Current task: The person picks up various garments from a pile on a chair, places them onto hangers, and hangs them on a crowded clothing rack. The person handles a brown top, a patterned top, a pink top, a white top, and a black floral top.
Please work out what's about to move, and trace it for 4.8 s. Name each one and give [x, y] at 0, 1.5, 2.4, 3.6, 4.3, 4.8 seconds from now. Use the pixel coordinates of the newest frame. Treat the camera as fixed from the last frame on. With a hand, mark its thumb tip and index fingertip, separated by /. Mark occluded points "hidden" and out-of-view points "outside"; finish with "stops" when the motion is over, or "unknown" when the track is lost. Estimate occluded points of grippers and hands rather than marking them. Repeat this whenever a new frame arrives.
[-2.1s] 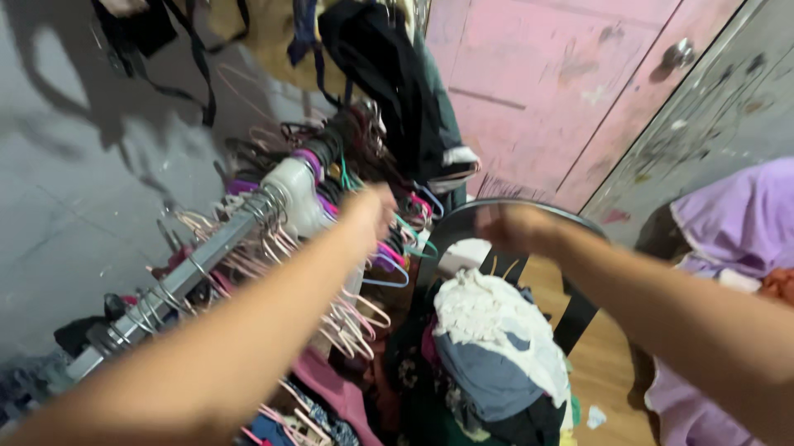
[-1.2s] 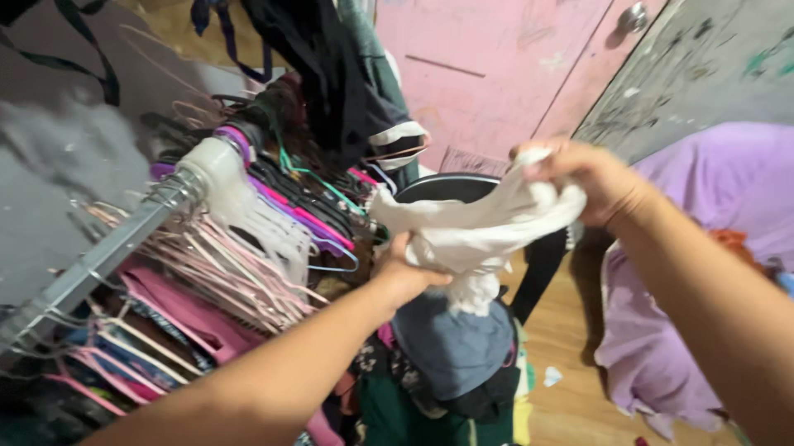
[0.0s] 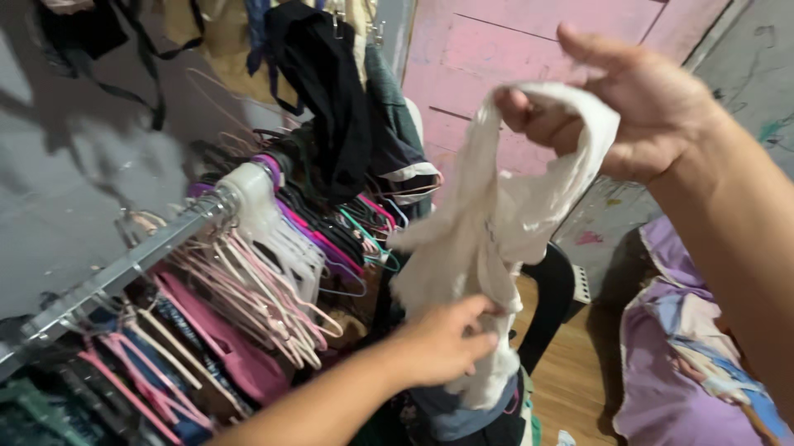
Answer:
white ruffled top: [478, 248] [321, 428] [313, 405] [291, 421] [273, 439] [298, 423]
left hand: [489, 345]/[495, 321] [232, 390]/[252, 316] [230, 382]/[235, 329] [247, 350]/[263, 303] [246, 368]/[259, 317] [218, 383]/[254, 306]
right hand: [561, 28]/[501, 101] [290, 353]/[304, 344] [328, 288]/[349, 306] [300, 355]/[301, 342] [273, 355]/[279, 339] [291, 344]/[306, 333]

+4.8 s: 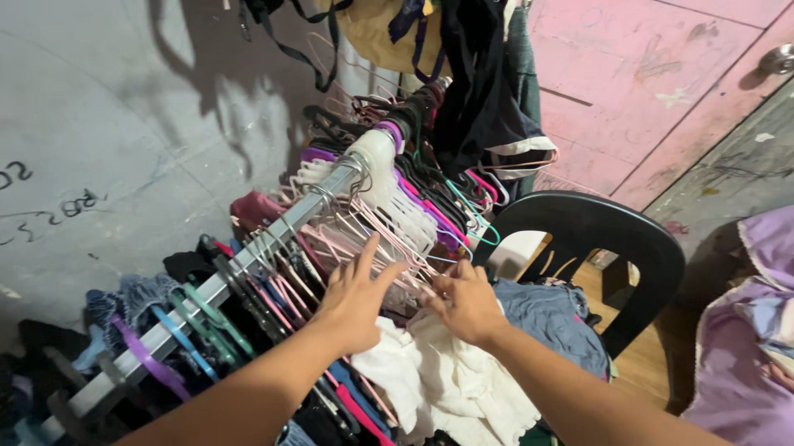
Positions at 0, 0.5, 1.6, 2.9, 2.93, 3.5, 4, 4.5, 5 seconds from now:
white ruffled top: [453, 378] [454, 375] [588, 427] outside outside [721, 396] [617, 333] [577, 326] [563, 291]
pale pink notched hanger: hidden [422, 262] [639, 344] outside outside [777, 295] [742, 137] outside outside
left hand: [369, 328]/[401, 263] [359, 320]/[372, 261] [612, 348]/[644, 331] [551, 312]/[592, 259] [549, 315]/[589, 260] [617, 270]/[608, 238] [552, 165]/[551, 185] [641, 194]/[624, 212] [706, 157]/[693, 178]
right hand: [424, 303]/[436, 295] [506, 285]/[504, 308] [748, 422]/outside outside outside outside outside [693, 347]/[673, 330] [566, 400]/[530, 366]

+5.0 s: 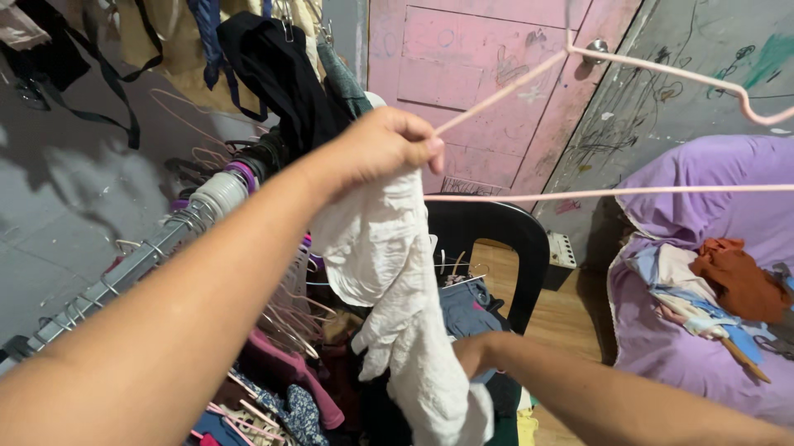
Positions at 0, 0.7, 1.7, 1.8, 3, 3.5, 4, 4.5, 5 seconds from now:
white ruffled top: [397, 291] [439, 305] [543, 364] [558, 369] [428, 376] [301, 421] [281, 353] [304, 343] [293, 334]
pale pink notched hanger: [583, 124] [451, 218] [506, 274] [500, 297] [388, 298] [263, 373] [212, 300] hidden hidden
left hand: [441, 150]/[440, 169] [362, 234]/[357, 237] [210, 288]/[212, 293] [225, 277]/[227, 276] outside/[156, 433] outside/[186, 410] [187, 445]/[188, 401] [237, 323]/[242, 303] [301, 366]/[291, 361]
right hand: [440, 393]/[416, 369] [555, 288]/[543, 227] [571, 228]/[554, 239] [571, 256]/[552, 262] [409, 305]/[389, 308] [286, 402]/[268, 383] [240, 303]/[231, 302] [392, 265]/[387, 260] [475, 355]/[476, 359]

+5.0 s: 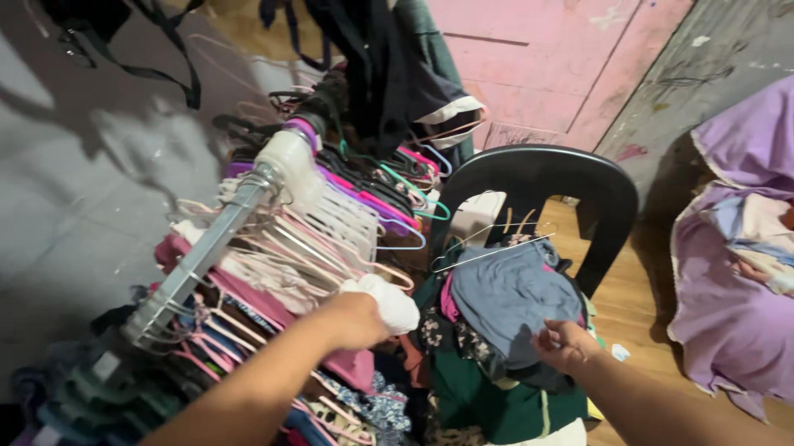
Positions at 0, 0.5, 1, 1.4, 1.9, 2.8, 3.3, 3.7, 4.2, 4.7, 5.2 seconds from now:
white ruffled top: [354, 295] [266, 285] stops
blue-gray camisole: [515, 297] [544, 275] [579, 334] [578, 350] [495, 328] [435, 400] [429, 395] [428, 387] [409, 398] [421, 401] [416, 400]
pale pink notched hanger: hidden hidden hidden hidden hidden hidden hidden hidden [327, 268] [330, 266] [372, 279]
left hand: [382, 336]/[370, 329] [480, 311]/[484, 332] [542, 334]/[545, 332] [514, 340]/[515, 343] [372, 282]/[381, 282] [300, 395]/[298, 370] [307, 380]/[307, 365] [316, 345]/[320, 281] [307, 342]/[309, 267] [312, 281]/[319, 250] [314, 268]/[309, 245]
right hand: [545, 319]/[545, 323] [565, 318]/[563, 313] [619, 365]/[593, 380] [573, 272]/[540, 281] [604, 192]/[572, 184] [403, 325]/[392, 323] [373, 332]/[377, 334] [360, 330]/[362, 328] [378, 296]/[371, 307] [376, 290]/[376, 314] [478, 318]/[466, 320]

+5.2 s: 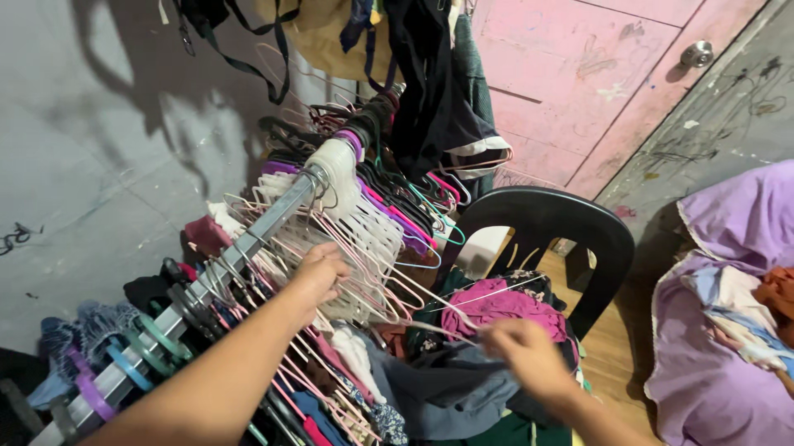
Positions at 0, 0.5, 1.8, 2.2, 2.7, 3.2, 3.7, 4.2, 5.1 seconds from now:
blue-gray camisole: [447, 390] [590, 396] [672, 415] [635, 390] [644, 420] [637, 413] [524, 421] outside [354, 374]
pale pink notched hanger: [397, 285] [637, 230] [696, 210] [760, 173] [685, 236] [641, 221] [645, 258] [567, 357] [333, 286]
left hand: [342, 268]/[337, 246] [459, 332]/[458, 338] [456, 259]/[460, 262] [391, 194]/[373, 207] [507, 224]/[513, 217] [449, 201]/[469, 200] [451, 197]/[464, 202] [316, 326]/[321, 295] [309, 367]/[310, 329]
right hand: [493, 333]/[480, 335] outside outside outside outside outside [736, 309]/[710, 290] [587, 342]/[546, 330] [347, 310]/[344, 300]

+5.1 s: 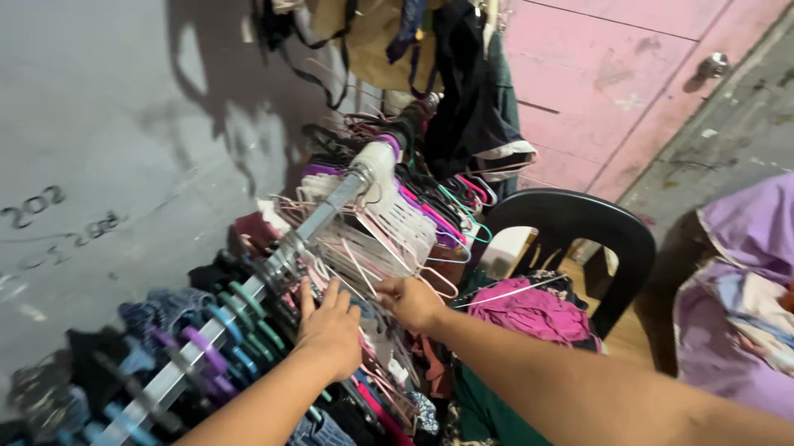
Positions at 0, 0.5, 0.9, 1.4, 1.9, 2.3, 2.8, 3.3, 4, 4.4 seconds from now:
blue-gray camisole: [391, 347] [417, 325] [436, 309] [436, 309] [436, 309] [436, 309] hidden hidden hidden hidden
magenta strappy top: [531, 312] [531, 312] [536, 302] [651, 259] [651, 251] [670, 259] [534, 306] [632, 315] [501, 203] [435, 131]
thin white wire hanger: [511, 290] [511, 290] [511, 290] [511, 290] [494, 299] [507, 298] [531, 297] stops
left hand: [351, 340]/[349, 308] [466, 366]/[467, 359] [555, 391]/[555, 394] [551, 356]/[530, 335] [493, 299]/[484, 304] [572, 284]/[577, 285] [576, 173]/[586, 192] [660, 232]/[664, 267] [524, 96]/[536, 119] outside/[450, 4]
right hand: [379, 295]/[376, 286] [531, 365]/[528, 362] [551, 339]/[550, 332] [615, 313]/[601, 318] outside outside/[779, 73] [600, 347]/[594, 317] [559, 285]/[529, 269] outside/[488, 5] outside

